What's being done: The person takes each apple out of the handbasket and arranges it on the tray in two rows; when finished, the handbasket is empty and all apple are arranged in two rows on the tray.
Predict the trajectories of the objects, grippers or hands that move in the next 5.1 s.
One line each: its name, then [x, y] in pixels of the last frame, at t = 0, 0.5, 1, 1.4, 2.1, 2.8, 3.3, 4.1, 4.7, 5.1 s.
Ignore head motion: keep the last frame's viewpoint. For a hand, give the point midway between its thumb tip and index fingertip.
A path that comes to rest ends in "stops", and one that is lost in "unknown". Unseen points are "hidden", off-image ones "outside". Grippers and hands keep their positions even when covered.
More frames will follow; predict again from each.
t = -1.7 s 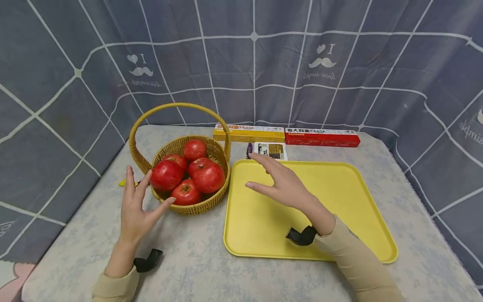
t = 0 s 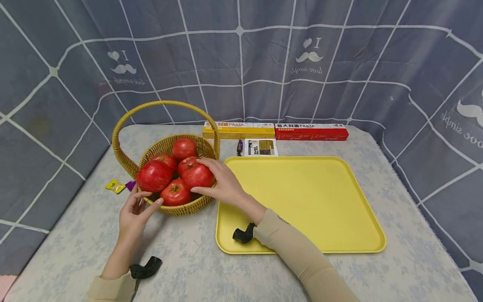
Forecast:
red apple: [198, 175] [216, 159] [238, 156] [236, 163] stops
red apple: [154, 176] [154, 176] [154, 176] [154, 176] [154, 176] [154, 176] [155, 176] [155, 175] [224, 141] [275, 146]
right hand: [192, 175] [216, 156] [235, 155] [232, 162] [231, 162] [178, 159] [154, 167] [151, 170] [226, 142] [272, 145]

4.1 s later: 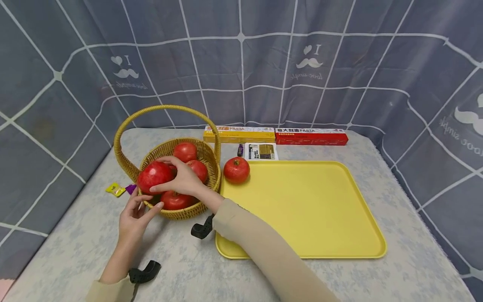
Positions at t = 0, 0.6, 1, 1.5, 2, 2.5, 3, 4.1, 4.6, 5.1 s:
red apple: [155, 179] [225, 146] [275, 150] [286, 165] stops
red apple: [177, 200] [177, 200] [177, 200] [177, 200] [177, 200] [177, 200] [177, 200] [177, 196] [205, 163] [296, 142]
right hand: [151, 173] [226, 147] [272, 149] [283, 165] [283, 163] [244, 134] [184, 168] [172, 196] [205, 161] [298, 140]

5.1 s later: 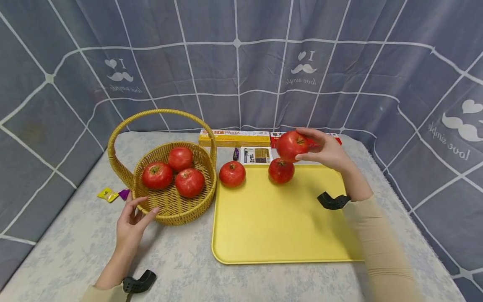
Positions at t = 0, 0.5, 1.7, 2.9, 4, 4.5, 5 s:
red apple: [292, 146] [323, 166] [324, 171] stops
red apple: [189, 183] [189, 183] [189, 183] [189, 183] [194, 175] [231, 186] [228, 210]
right hand: [294, 144] [323, 162] [256, 141] [175, 176] [196, 168] [229, 181] [229, 208]

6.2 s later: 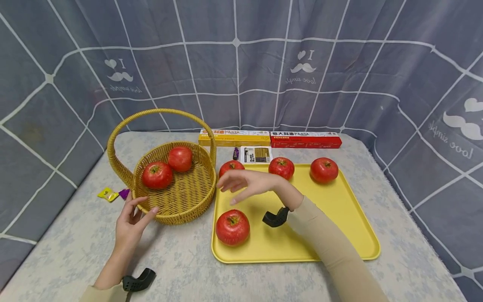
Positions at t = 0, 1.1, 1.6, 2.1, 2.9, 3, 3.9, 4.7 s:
red apple: [180, 159] [180, 158] [178, 158] [176, 158] [185, 179] [186, 182] [228, 176] [286, 211]
right hand: [222, 196] [175, 158] [176, 159] [173, 158] [174, 176] [173, 183] [220, 178] [279, 217]

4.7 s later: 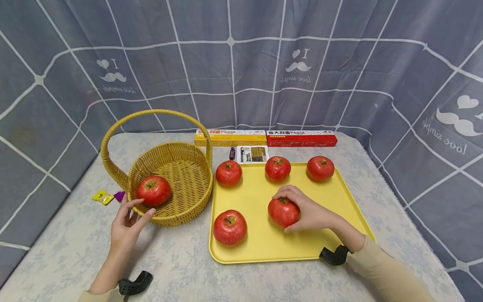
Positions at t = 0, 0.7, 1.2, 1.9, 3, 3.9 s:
red apple: [284, 211] [283, 220] stops
red apple: [153, 190] [153, 190] [153, 190] [153, 190] [156, 199] [257, 171]
right hand: [277, 216] [278, 223] [252, 172] [159, 166] [152, 201] [256, 174]

